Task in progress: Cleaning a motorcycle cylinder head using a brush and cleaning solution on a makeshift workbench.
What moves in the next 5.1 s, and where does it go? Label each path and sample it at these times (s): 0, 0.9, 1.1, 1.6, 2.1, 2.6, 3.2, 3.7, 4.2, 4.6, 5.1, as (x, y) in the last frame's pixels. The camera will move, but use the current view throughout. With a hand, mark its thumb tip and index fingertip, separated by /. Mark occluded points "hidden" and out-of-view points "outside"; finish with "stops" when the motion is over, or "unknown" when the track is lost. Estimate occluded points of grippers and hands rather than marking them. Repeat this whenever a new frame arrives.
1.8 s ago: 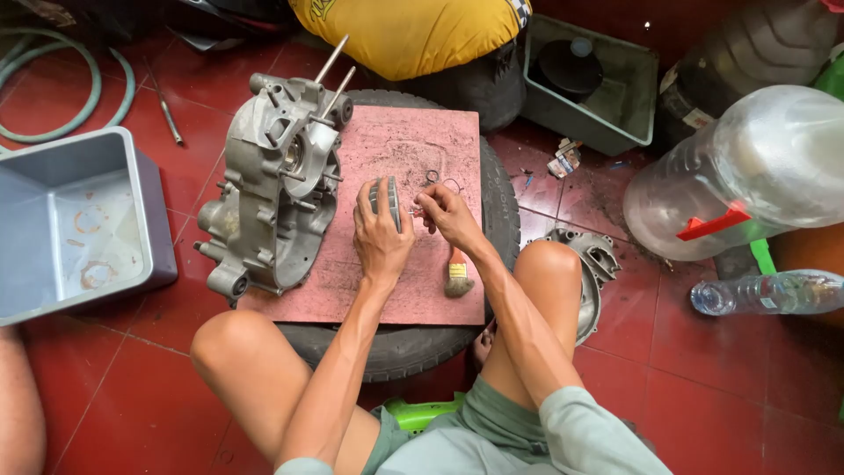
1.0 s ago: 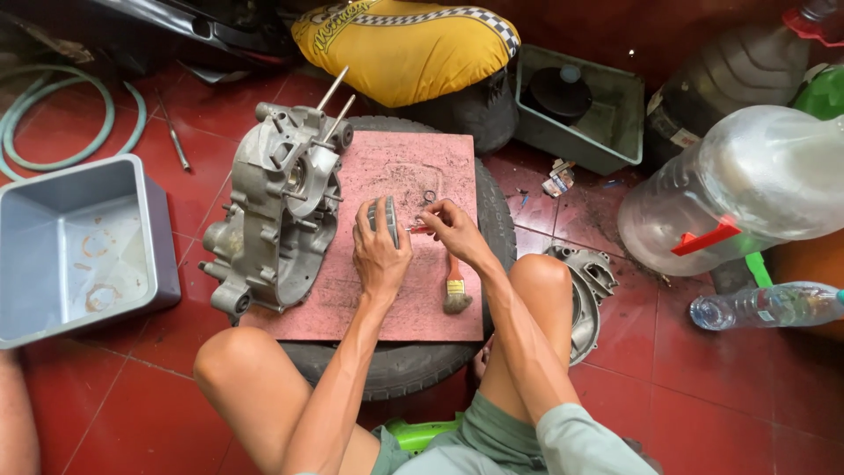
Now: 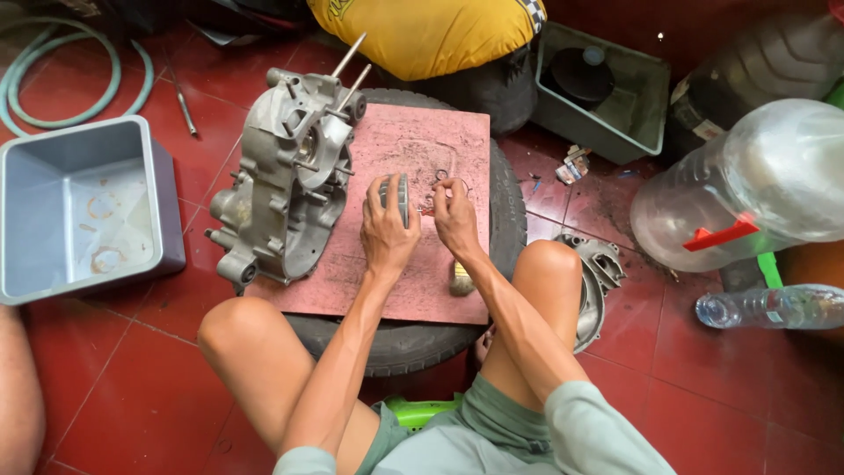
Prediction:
right hand: (437, 191)/(434, 189) (444, 206)/(439, 190) (436, 194)/(433, 194) (437, 200)/(430, 207) (437, 197)/(439, 190) (434, 198)/(435, 203) (432, 199)/(435, 198) (432, 203)/(435, 206) (425, 203)/(434, 220) (436, 204)/(434, 198) (427, 203)/(428, 213)

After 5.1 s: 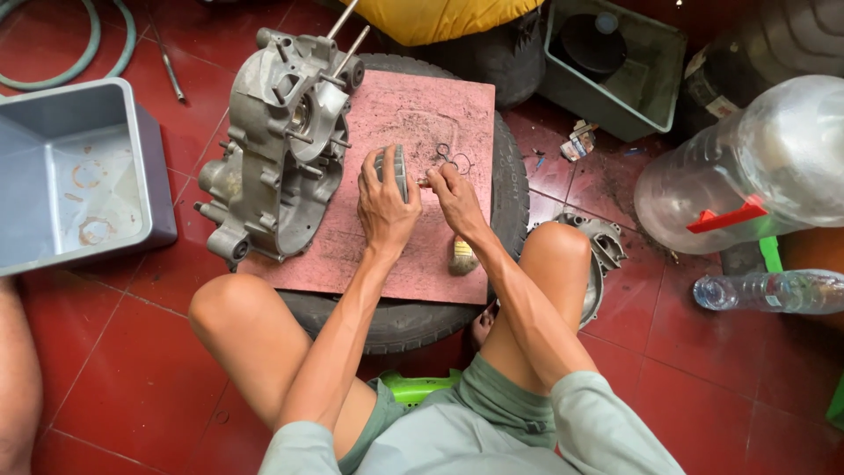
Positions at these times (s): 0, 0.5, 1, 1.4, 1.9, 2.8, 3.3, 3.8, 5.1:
small red-handled screwdriver: (425, 182) (423, 182) (426, 182) (425, 182) (426, 183) (425, 185) (422, 186) (419, 186) (460, 163)
left hand: (408, 177)/(395, 145) (407, 176)/(397, 143) (408, 177)/(399, 145) (409, 177)/(400, 144) (410, 179)/(400, 146) (411, 182)/(400, 149) (411, 182)/(398, 151) (414, 189)/(400, 149) (416, 203)/(379, 187)
right hand: (429, 176)/(431, 186) (427, 174)/(430, 183) (430, 180)/(428, 174) (429, 181)/(431, 178) (430, 176)/(433, 182) (426, 180)/(433, 189) (423, 178)/(433, 194) (422, 177)/(430, 197) (466, 158)/(469, 161)

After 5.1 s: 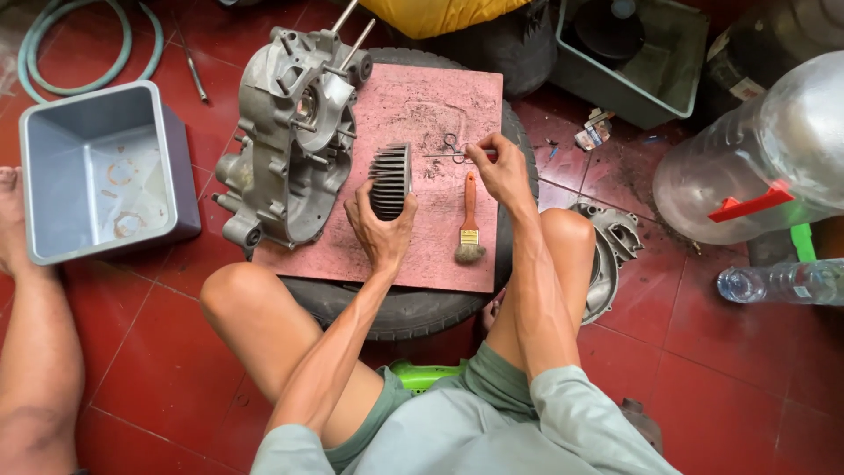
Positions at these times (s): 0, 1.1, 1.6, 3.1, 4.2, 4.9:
small red-handled screwdriver: (462, 156) (445, 158) (442, 155) (435, 168) (428, 169) (428, 170)
left hand: (416, 197)/(380, 181) (409, 165)/(404, 136) (409, 170)/(403, 139) (412, 172)/(409, 147) stops
right hand: (467, 150)/(471, 154) (463, 147)/(463, 155) (463, 144)/(461, 152) (441, 152)/(439, 150) (428, 158)/(429, 161) (431, 162)/(433, 154)

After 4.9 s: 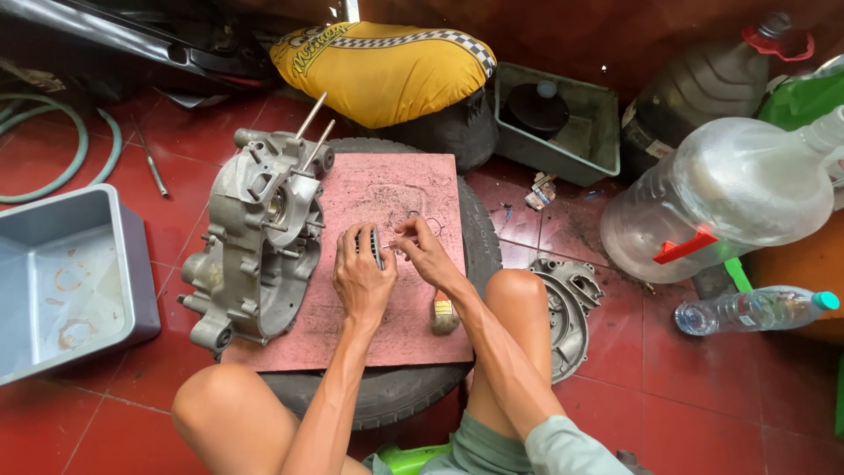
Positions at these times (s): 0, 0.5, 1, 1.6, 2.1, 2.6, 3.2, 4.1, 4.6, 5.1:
right hand: (395, 240)/(396, 231) (396, 236)/(400, 239) (395, 235)/(394, 233) (394, 232)/(394, 240) (397, 235)/(396, 227) (393, 241)/(394, 232) (390, 241)/(394, 236) (392, 234)/(400, 249) (392, 234)/(388, 235) (389, 237)/(390, 235)

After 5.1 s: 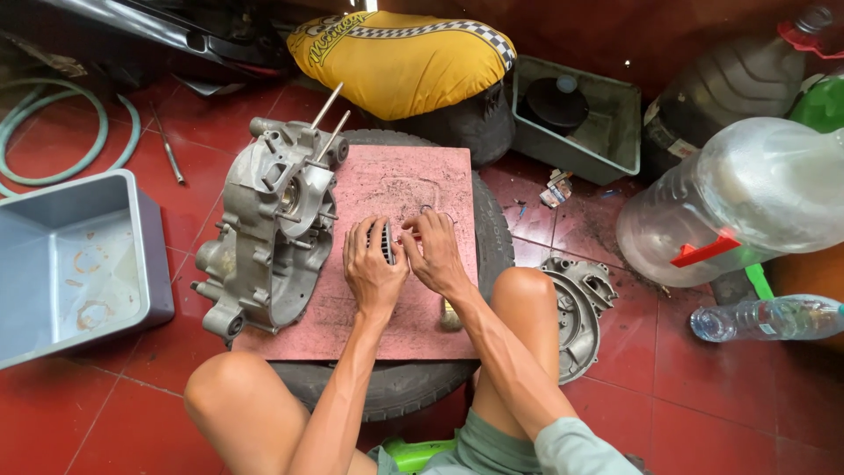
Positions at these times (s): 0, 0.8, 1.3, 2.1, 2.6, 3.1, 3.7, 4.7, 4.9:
finned metal cylinder head: (378, 244) (377, 244) (377, 245) (375, 245) (370, 262) (374, 268) (349, 270) stops
small red-handled screwdriver: hidden hidden hidden (477, 228) (431, 280) (380, 270) (518, 376) (575, 472) outside
left hand: (391, 246)/(385, 221) (390, 246)/(384, 221) (390, 247)/(383, 222) (388, 250)/(375, 227) (358, 260)/(338, 247) (350, 271)/(338, 259) (502, 309)/(518, 298) (579, 414)/(573, 403) (627, 389)/(619, 373)
right hand: (402, 233)/(404, 231) (401, 234)/(404, 242) (399, 232)/(404, 242) (496, 226)/(499, 236) (436, 272)/(428, 276) (385, 278)/(386, 280) (526, 342)/(521, 342) (545, 474)/outside (599, 408)/(612, 407)

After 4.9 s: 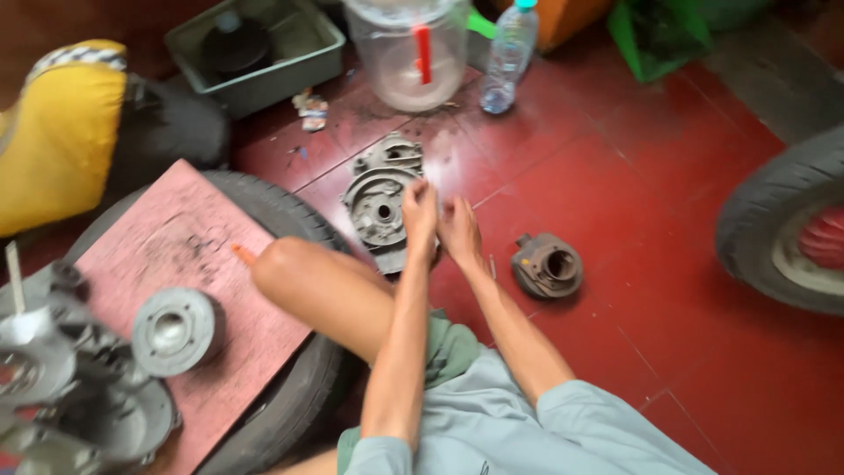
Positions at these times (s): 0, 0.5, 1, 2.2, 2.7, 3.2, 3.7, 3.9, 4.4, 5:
finned metal cylinder head: (177, 331) (177, 331) (196, 294) (212, 298) (200, 297) (208, 297) stops
orange-handled paintbrush: (245, 256) (245, 256) (218, 246) (123, 291) (154, 319) (147, 302) (147, 303) (125, 284) (144, 306) (174, 289)
left hand: (433, 187)/(427, 181) (196, 271)/(187, 259) (213, 311)/(131, 319) (163, 338)/(136, 335) (147, 355)/(126, 336) (160, 336)/(137, 339) (168, 333)/(136, 341) (156, 342)/(142, 340) (121, 356)/(139, 340) (165, 323)/(141, 334)
right hand: (439, 217)/(446, 207) (212, 263)/(217, 258) (229, 262)/(229, 238) (116, 310)/(107, 310) (141, 344)/(137, 342) (138, 318)/(145, 313) (140, 325)/(138, 318) (110, 298)/(118, 290) (133, 330)/(142, 321) (171, 308)/(174, 300)

